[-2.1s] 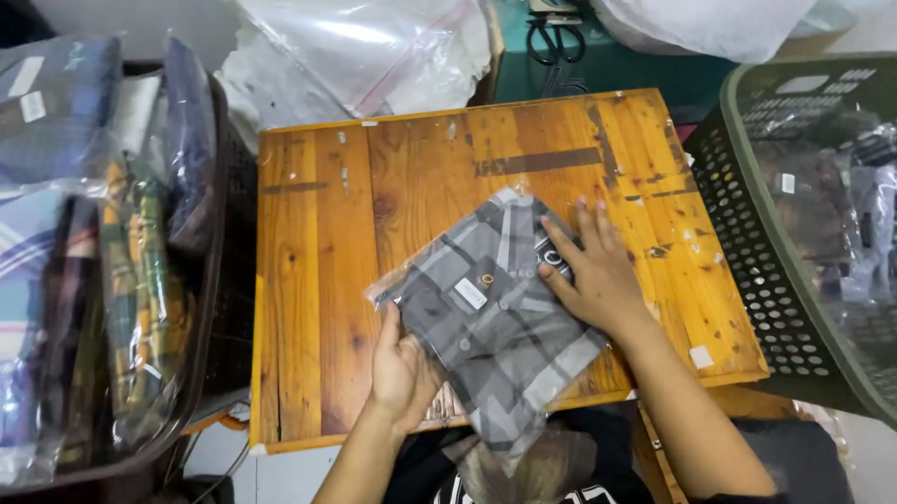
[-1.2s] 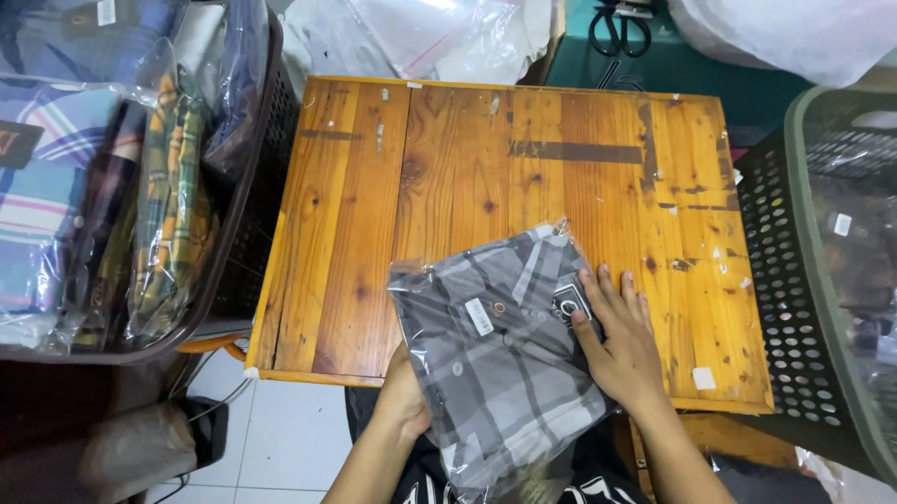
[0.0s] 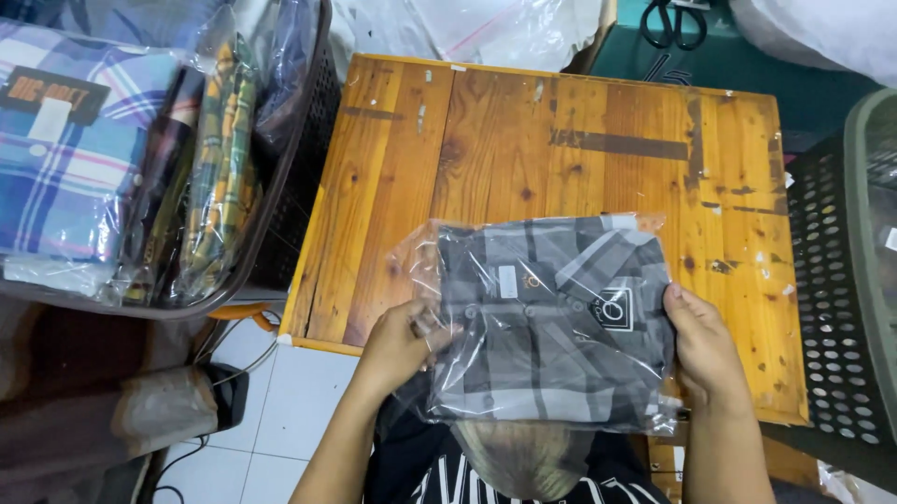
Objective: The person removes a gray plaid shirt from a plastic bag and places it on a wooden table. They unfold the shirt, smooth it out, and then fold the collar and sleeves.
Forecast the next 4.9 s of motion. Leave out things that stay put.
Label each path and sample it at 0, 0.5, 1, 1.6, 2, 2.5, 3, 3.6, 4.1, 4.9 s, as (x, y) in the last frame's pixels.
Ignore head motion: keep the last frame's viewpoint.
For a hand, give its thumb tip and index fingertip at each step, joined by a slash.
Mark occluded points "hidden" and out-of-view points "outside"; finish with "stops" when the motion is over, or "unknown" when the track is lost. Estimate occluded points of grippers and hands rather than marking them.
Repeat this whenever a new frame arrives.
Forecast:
gray plaid shirt: (549, 319) (448, 261) (426, 250) stops
clear plastic bag: (535, 322) (641, 298) (744, 284) (662, 232) (419, 267) (429, 289) (425, 250) (467, 274) (467, 289) (406, 308)
left hand: (459, 330)/(446, 327) (359, 247)/(348, 236) (449, 282)/(442, 254) (489, 282)/(487, 266) (153, 376)/(274, 327) (269, 317)/(282, 297) (290, 305)/(299, 278) (334, 287)/(342, 269) (346, 293)/(315, 264) (216, 374)/(210, 373)
right hand: (669, 288)/(640, 285) (795, 276)/(768, 271) outside (798, 352)/(858, 235) (563, 195)/(561, 174) (515, 194)/(507, 168) (593, 163)/(587, 160) (558, 213)/(566, 156) (571, 225)/(582, 155) (511, 266)/(518, 182)

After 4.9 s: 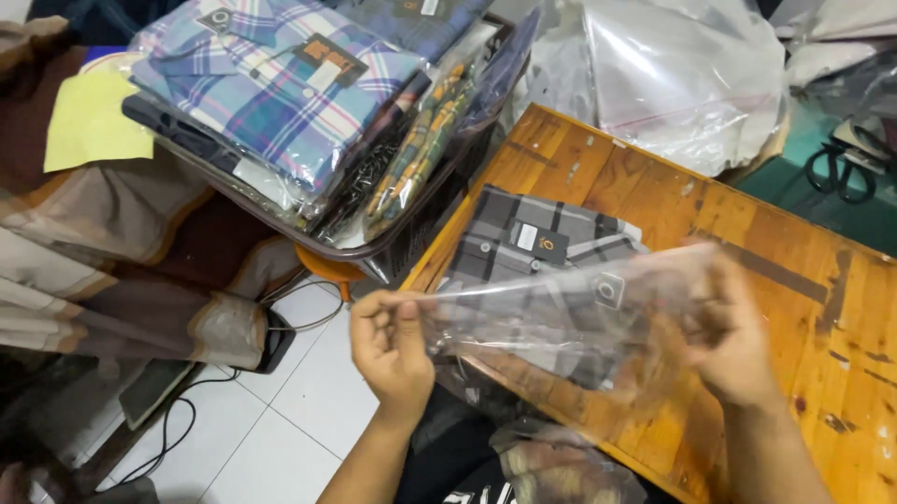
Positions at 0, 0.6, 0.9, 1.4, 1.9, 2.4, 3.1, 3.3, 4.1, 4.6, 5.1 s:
gray plaid shirt: (544, 280) (544, 280) (544, 280) (544, 280) (544, 280) (556, 283) (625, 304) (627, 297) (670, 351) outside (703, 367)
clear plastic bag: (554, 322) (424, 228) (401, 158) (382, 162) (388, 152) stops
left hand: (408, 306)/(400, 304) (318, 249)/(302, 241) (299, 237)/(299, 219) (342, 226)/(323, 209) (142, 356)/(83, 404) (524, 306)/(520, 246) (551, 379)/(571, 309) (565, 364)/(576, 306) (659, 314)/(658, 272) (744, 242)/(722, 184) (644, 270)/(688, 317)
right hand: (656, 325)/(693, 255) (457, 147)/(438, 92) (432, 64)/(433, 79) (384, 66)/(414, 70) (569, 173)/(566, 153) (576, 321)/(574, 266) (566, 379)/(581, 329) (597, 370)/(609, 338) (738, 352)/(756, 365) outside (644, 365)/(693, 330)

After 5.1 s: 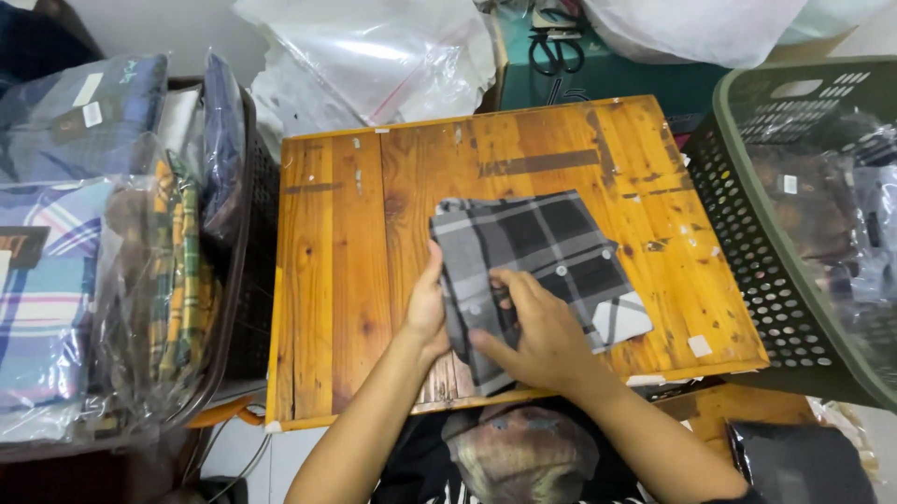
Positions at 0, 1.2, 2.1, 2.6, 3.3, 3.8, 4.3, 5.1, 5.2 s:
gray plaid shirt: (535, 283) (479, 283) (478, 296) (485, 289) (489, 225) (484, 260) (489, 273) (494, 274) (486, 276)
left hand: (436, 243)/(496, 255) (447, 307)/(420, 245) (384, 346)/(369, 293) (375, 279)/(382, 266) (453, 270)/(427, 221) (413, 319)/(412, 293) (414, 383)/(423, 379) (387, 415)/(393, 402) (366, 397)/(378, 381)
right hand: (468, 337)/(492, 275) (514, 281)/(557, 217) (748, 262)/(765, 247) (692, 277)/(675, 270) (664, 226)/(686, 190) (696, 293)/(712, 263) (733, 290)/(759, 342) (809, 328)/(802, 334) (811, 339)/(805, 329)

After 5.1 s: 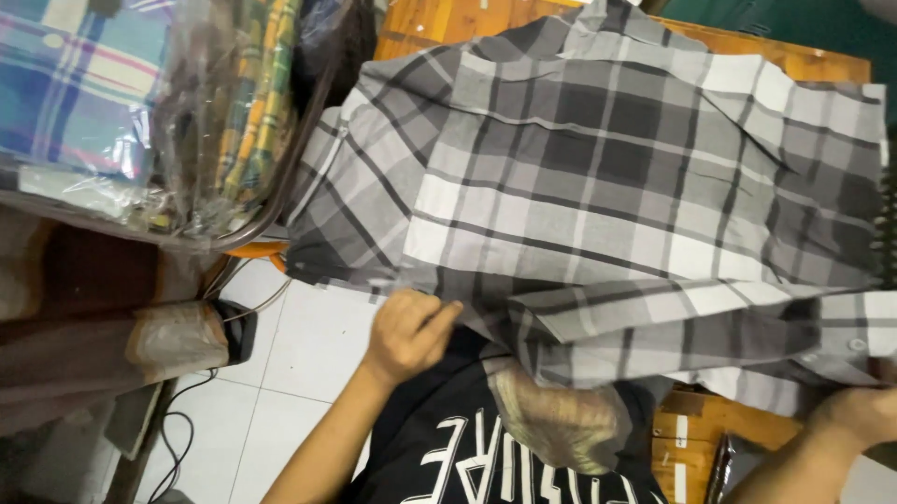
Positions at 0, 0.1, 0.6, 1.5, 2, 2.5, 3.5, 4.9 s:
gray plaid shirt: (589, 210) (592, 209) (639, 198) (632, 206) (632, 210) (611, 204) (616, 207) (631, 205)
left hand: (444, 314)/(455, 303) (429, 288)/(446, 276) (566, 264)/(574, 232) (615, 304)/(559, 241) (587, 332)/(583, 246) (546, 329)/(540, 254) (567, 298)/(559, 267) (595, 321)/(571, 270)
right hand: (896, 389)/(882, 392) outside (743, 482)/(743, 437) (693, 342)/(740, 334) (692, 309)/(733, 269) (687, 315)/(698, 255) (702, 304)/(715, 242) (641, 330)/(627, 337)

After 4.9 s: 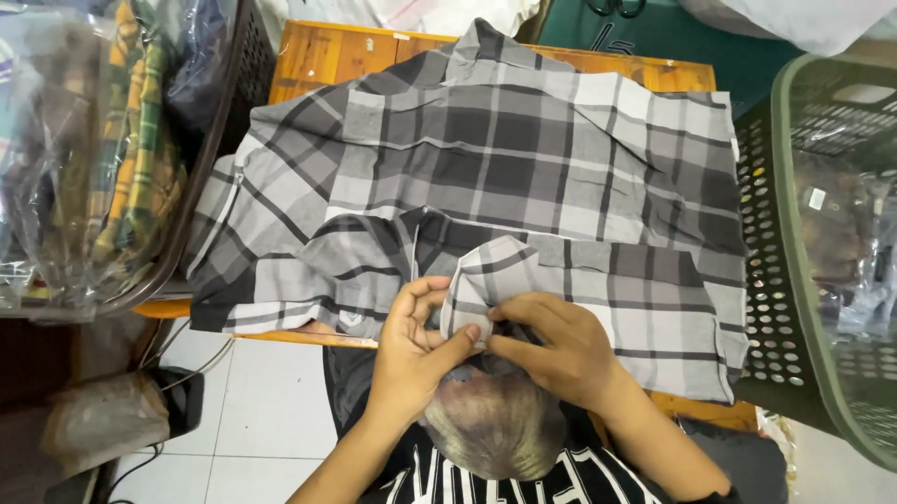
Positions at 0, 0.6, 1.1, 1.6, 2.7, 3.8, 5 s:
left hand: (474, 329)/(449, 284) (477, 343)/(448, 285) (474, 341)/(445, 283) (476, 339)/(446, 281) (467, 330)/(424, 263) (471, 330)/(454, 277) (501, 319)/(499, 287)
right hand: (503, 332)/(494, 340) (507, 327)/(486, 333) (496, 324)/(491, 332) (500, 321)/(498, 330) (503, 321)/(498, 326) (494, 320)/(484, 312) (508, 311)/(539, 287)

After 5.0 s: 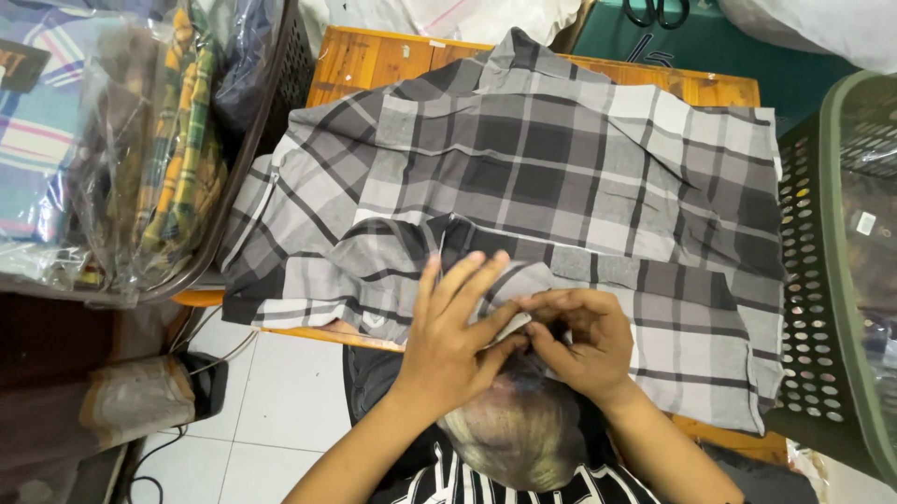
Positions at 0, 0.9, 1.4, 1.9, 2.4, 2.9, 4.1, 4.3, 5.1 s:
gray plaid shirt: (512, 231) (503, 149) (498, 134) (502, 140) (504, 153) (504, 139) (505, 145) (505, 148) (504, 153)
left hand: (523, 333)/(523, 300) (502, 121)/(510, 115) (497, 117)/(507, 120) (499, 129)/(505, 133) (494, 140)/(501, 146) (495, 134)/(504, 138) (501, 131)/(510, 141) (500, 134)/(508, 143) (509, 138)/(517, 131)
right hand: (531, 325)/(564, 302) (520, 137)/(524, 135) (521, 136)/(517, 138) (510, 149)/(503, 150) (514, 164)/(511, 166) (514, 141)/(511, 139) (520, 149)/(511, 142) (518, 156)/(506, 155) (560, 126)/(558, 129)

